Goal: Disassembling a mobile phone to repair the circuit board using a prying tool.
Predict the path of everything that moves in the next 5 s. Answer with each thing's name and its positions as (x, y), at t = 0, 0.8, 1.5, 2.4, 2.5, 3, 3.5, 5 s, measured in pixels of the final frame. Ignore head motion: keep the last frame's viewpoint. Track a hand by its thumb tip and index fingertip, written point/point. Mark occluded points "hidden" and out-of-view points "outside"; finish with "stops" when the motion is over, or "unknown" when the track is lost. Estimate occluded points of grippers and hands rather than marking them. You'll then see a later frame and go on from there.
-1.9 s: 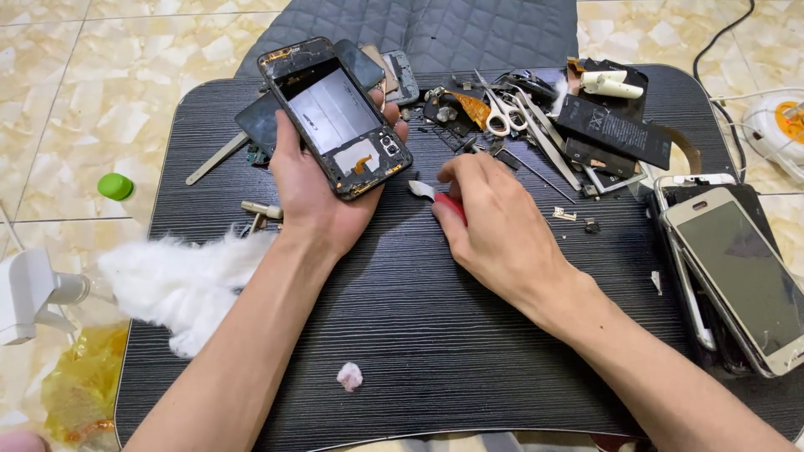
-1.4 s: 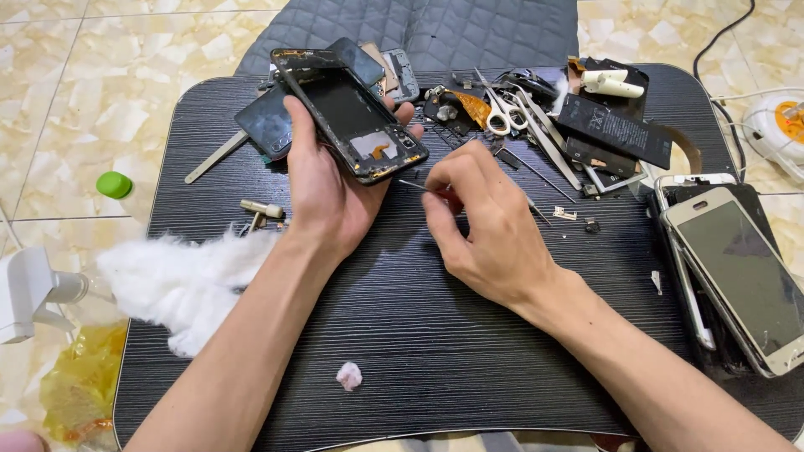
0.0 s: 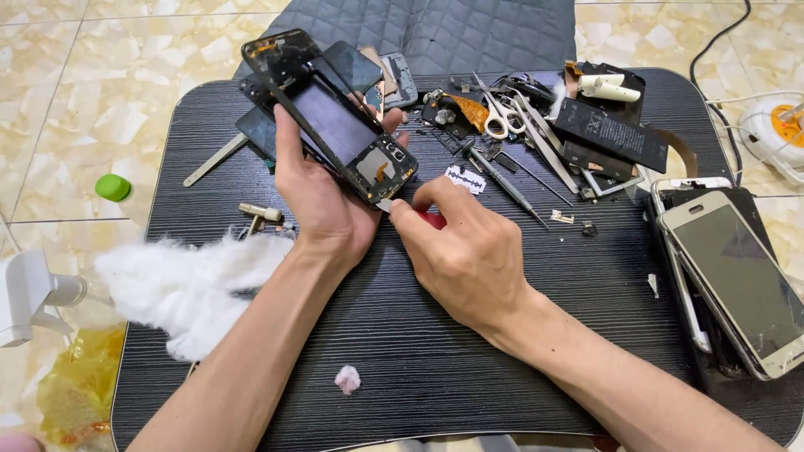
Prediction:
opened black phone chassis: (330, 119) (352, 143) (352, 143) (340, 141) (340, 142) (339, 147) stops
red-handled prying tool: (427, 218) (472, 185) (473, 185) (475, 184) (479, 182) (477, 186) (478, 192) (474, 184)
left hand: (278, 109)/(356, 107) (317, 131)/(347, 103) (336, 133)/(346, 102) (327, 128)/(339, 99) (327, 131)/(339, 101) (329, 133)/(339, 104) (339, 132)/(343, 104) (338, 131)/(342, 99)
right hand: (406, 203)/(396, 206) (453, 176)/(465, 184) (451, 170)/(456, 176) (449, 178)/(447, 181) (449, 177)/(449, 177) (443, 181)/(442, 176) (450, 180)/(449, 187) (441, 172)/(436, 177)

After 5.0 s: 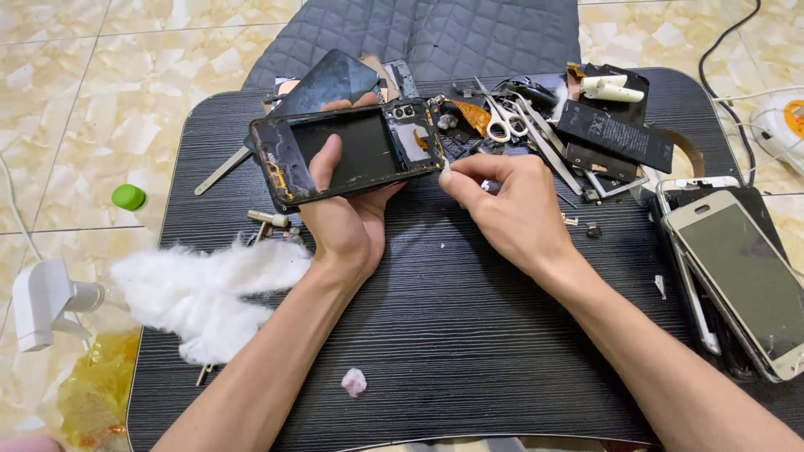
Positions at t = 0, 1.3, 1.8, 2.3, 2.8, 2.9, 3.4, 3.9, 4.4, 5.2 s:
opened black phone chassis: (348, 152) (385, 141) (393, 176) (394, 181) (399, 186) (401, 189) (412, 204) stops
red-handled prying tool: (476, 186) (502, 171) (485, 175) (483, 182) (485, 176) (471, 169) (471, 168) (467, 170) (470, 168) (462, 163)
left hand: (340, 137)/(344, 105) (417, 194)/(434, 158) (433, 171)/(410, 145) (447, 173)/(401, 104) (450, 169)/(394, 107) (449, 174)/(393, 112) (459, 175)/(407, 115) (455, 176)/(400, 119) (453, 180)/(402, 123) (456, 175)/(403, 117)
right hand: (443, 175)/(438, 180) (475, 146)/(475, 114) (460, 160)/(463, 128) (455, 163)/(454, 122) (458, 158)/(459, 115) (456, 167)/(458, 132) (449, 161)/(454, 184) (450, 165)/(450, 175) (449, 163)/(446, 176) (449, 158)/(452, 183)

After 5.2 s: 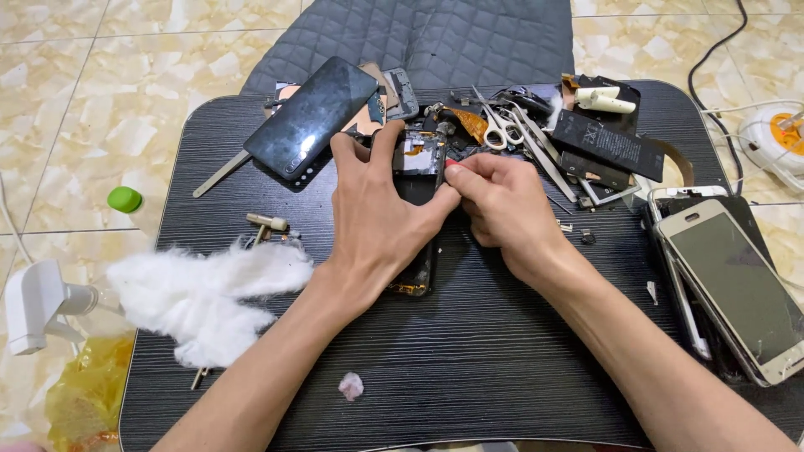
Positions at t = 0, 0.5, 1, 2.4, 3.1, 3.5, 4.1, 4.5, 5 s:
opened black phone chassis: (411, 211) (410, 212) (411, 213) (380, 202) (386, 211) stops
left hand: (453, 181)/(402, 123) (449, 187)/(403, 132) (446, 187)/(402, 130) (420, 188)/(393, 110) (426, 196)/(392, 123) (427, 190)/(390, 124) (432, 188)/(389, 124) stops
right hand: (447, 164)/(450, 188) (449, 170)/(446, 180) (455, 172)/(457, 188) (444, 166)/(440, 183) (436, 166)/(431, 176) (434, 168)/(435, 174) (436, 167)/(434, 177) (433, 165)/(428, 171) (437, 162)/(450, 195)

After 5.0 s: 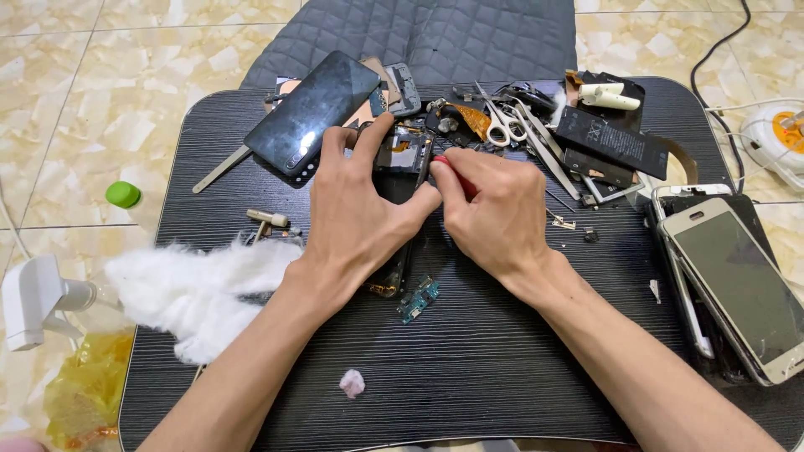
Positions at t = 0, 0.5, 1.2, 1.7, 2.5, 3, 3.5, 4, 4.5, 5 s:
opened black phone chassis: (392, 208) (392, 208) (389, 207) (382, 209) (382, 207) (378, 206) (377, 204) (374, 204) stops
red-handled prying tool: (457, 176) (447, 170) (464, 174) (460, 162) (468, 166) (466, 173) (464, 166) (473, 170) (464, 172) (462, 164)
small blue circuit board: (418, 300) (418, 300) (418, 300) (418, 300) (414, 307) (412, 309) (408, 306) (405, 310) (403, 312) (398, 316)
left hand: (433, 181)/(390, 111) (425, 178)/(391, 114) (433, 185)/(394, 102) (419, 190)/(387, 107) (422, 198)/(395, 109) (420, 201)/(393, 111) (418, 203)/(393, 111) (415, 205)/(398, 109) (416, 201)/(374, 106) (412, 206)/(380, 107)
right hand: (440, 159)/(452, 192) (436, 168)/(446, 170) (442, 161)/(444, 167) (448, 159)/(445, 172) (453, 162)/(455, 187) (452, 170)/(455, 191) (447, 162)/(444, 173) (446, 176)/(453, 166) (439, 165)/(436, 150) (444, 163)/(435, 147)

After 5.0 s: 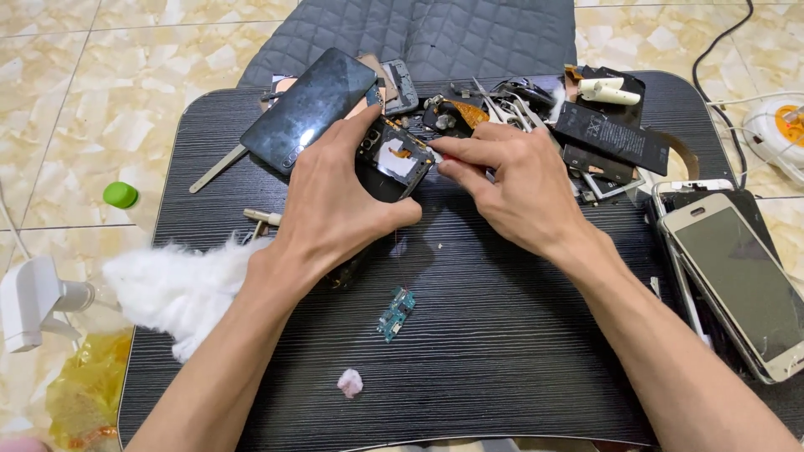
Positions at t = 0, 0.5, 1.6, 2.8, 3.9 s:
opened black phone chassis: (366, 198) (366, 196) (364, 198) (346, 196) (358, 198)
small blue circuit board: (396, 315) (397, 310) (397, 310) (382, 323) (378, 320)
right hand: (441, 160)/(432, 144) (438, 158)/(432, 140) (437, 157)/(432, 142) (432, 173)/(429, 161) (437, 164)/(436, 151)

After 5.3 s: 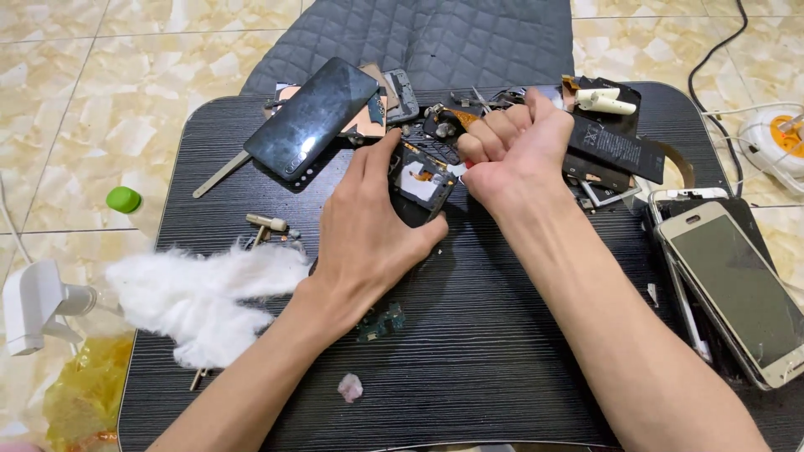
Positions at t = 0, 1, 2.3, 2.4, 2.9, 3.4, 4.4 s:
opened black phone chassis: (389, 221) (388, 222) (391, 215) (391, 216) (390, 224) (389, 216) (380, 207)
red-handled prying tool: (474, 162) (473, 158) (480, 157) (481, 156) (481, 162) (484, 152) (467, 197)
small blue circuit board: (381, 323) (381, 323) (381, 323) (381, 323) (376, 332) (378, 322) (387, 301)
left hand: (440, 216)/(397, 130) (440, 216)/(396, 130) (439, 216)/(400, 122) (441, 216)/(400, 123) (435, 230)/(414, 141) (450, 213)/(407, 125) (433, 179)/(385, 125)
right hand: (529, 94)/(530, 138) (528, 80)/(532, 131) (542, 63)/(540, 123) (545, 67)/(543, 123) (524, 42)/(532, 125) (544, 53)/(544, 118) (437, 132)/(462, 176)

